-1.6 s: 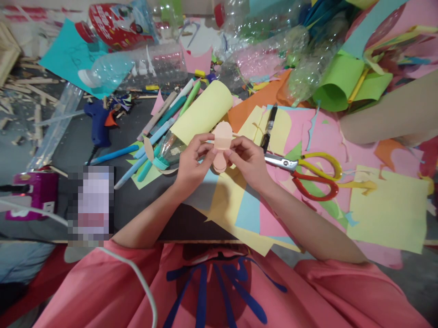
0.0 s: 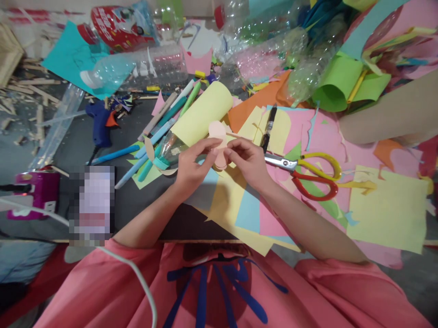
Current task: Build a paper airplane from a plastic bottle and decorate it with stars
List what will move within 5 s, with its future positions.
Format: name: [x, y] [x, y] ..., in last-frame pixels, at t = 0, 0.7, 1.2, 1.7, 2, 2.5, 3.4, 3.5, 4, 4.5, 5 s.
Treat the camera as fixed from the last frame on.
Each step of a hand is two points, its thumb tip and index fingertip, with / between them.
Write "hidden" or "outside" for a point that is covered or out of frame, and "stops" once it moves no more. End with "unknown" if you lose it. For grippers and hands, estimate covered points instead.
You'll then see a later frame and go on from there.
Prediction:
peach paper tail piece: [219, 142] [220, 142] [221, 137] [223, 149] [224, 149] [225, 150] [224, 150] [224, 149] [222, 154] [221, 159] [221, 161]
left hand: [220, 149]/[222, 144] [223, 155]/[226, 144] [225, 157]/[233, 143] [225, 156]/[228, 143] [223, 153]/[227, 144] [225, 153]/[230, 147] [223, 151]/[230, 148] [223, 152]/[230, 149] [224, 151]/[223, 148] [226, 150]/[225, 149] [226, 151]/[221, 155]

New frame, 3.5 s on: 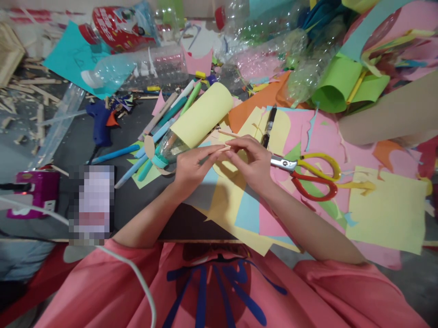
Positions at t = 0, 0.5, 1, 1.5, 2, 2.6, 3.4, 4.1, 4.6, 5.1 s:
peach paper tail piece: [224, 149] [221, 154] [221, 159] [220, 162] [222, 158] [226, 146] [227, 154] [226, 146] [221, 146] [220, 147]
left hand: [223, 152]/[230, 149] [224, 151]/[223, 148] [226, 150]/[224, 149] [226, 151]/[220, 155] [223, 150]/[219, 155] [220, 145]/[218, 148] [220, 159]/[227, 163] [220, 154]/[219, 155] [223, 155]/[212, 154] [227, 155]/[215, 152]
right hand: [225, 150]/[222, 149] [227, 148]/[226, 153] [225, 149]/[226, 155] [225, 150]/[226, 158] [232, 144]/[227, 152] [241, 149]/[227, 148] [224, 152]/[222, 156] [226, 153]/[226, 158] [225, 152]/[221, 156] [223, 151]/[218, 157]

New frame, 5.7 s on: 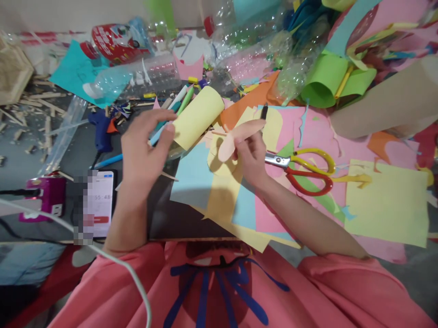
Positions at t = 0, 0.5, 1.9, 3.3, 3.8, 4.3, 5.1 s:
peach paper tail piece: [236, 138] [212, 167] [204, 174] [213, 164] [205, 174] stops
plastic bottle wrapped in yellow paper: [194, 123] [202, 135] [206, 138] [213, 143] stops
blue hot glue gun: [102, 127] [102, 127] [94, 89] [175, 120] [164, 117] [166, 119] [154, 115]
left hand: [175, 130]/[182, 123] [200, 153]/[193, 123] [119, 112]/[110, 110] [192, 136]/[182, 128] [184, 138]/[160, 119] [175, 139]/[159, 119] [160, 136]/[149, 117]
right hand: [235, 138]/[233, 142] [215, 161]/[208, 158] [205, 167]/[196, 167] [215, 162]/[204, 160] [210, 169]/[201, 167] [212, 166]/[203, 169] [211, 167]/[203, 169]

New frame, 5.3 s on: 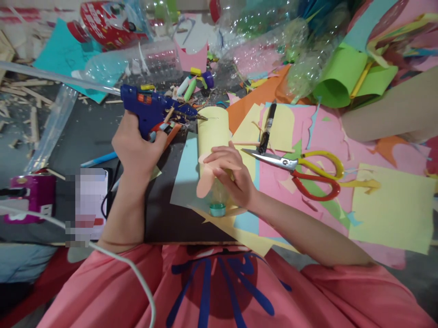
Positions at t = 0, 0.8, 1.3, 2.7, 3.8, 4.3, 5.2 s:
peach paper tail piece: [206, 176] [208, 177] [237, 151] [219, 109] [218, 110] [217, 111] [221, 111]
plastic bottle wrapped in yellow paper: [214, 144] [214, 145] [217, 153] [220, 159] stops
blue hot glue gun: [149, 108] [101, 116] [96, 121] stops
left hand: [157, 131]/[144, 118] [124, 118]/[107, 115] [209, 151]/[218, 144] [216, 156]/[222, 146] [220, 160]/[216, 123] [220, 161]/[218, 122] [220, 161]/[220, 122]
right hand: [213, 171]/[205, 172] [212, 170]/[201, 170] [237, 151]/[231, 144] [218, 114]/[217, 121] [209, 117]/[210, 116] [225, 131]/[215, 122] [217, 142]/[212, 115]

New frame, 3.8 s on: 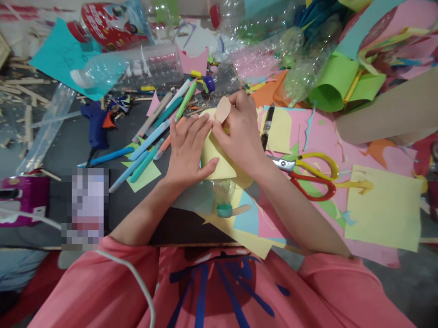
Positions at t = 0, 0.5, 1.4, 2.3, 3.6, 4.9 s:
right hand: [210, 118]/[210, 118] [226, 133]/[215, 124] [217, 143]/[212, 117] stops

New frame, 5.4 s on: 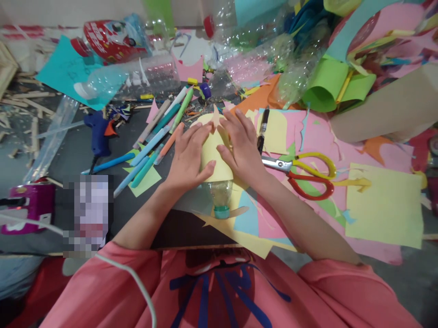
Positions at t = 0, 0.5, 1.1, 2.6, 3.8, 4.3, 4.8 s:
peach paper tail piece: [216, 118] [217, 117] [216, 120] [204, 92] stops
plastic bottle wrapped in yellow paper: [217, 159] [216, 160] [216, 159] [213, 138] [208, 136] stops
rounded yellow paper wing: [272, 132] [272, 132] [272, 132] [250, 119] [217, 120] [253, 144] [265, 128]
left hand: [216, 166]/[213, 127] [218, 169]/[208, 123] [219, 170]/[209, 123] [215, 172]/[225, 155] [172, 185]/[187, 123] [188, 181]/[200, 136] unknown
right hand: [215, 148]/[211, 121] [215, 150]/[213, 119] [218, 149]/[214, 116] [266, 131]/[262, 121] [210, 184]/[199, 153] [223, 154]/[213, 157] [235, 131]/[232, 158]

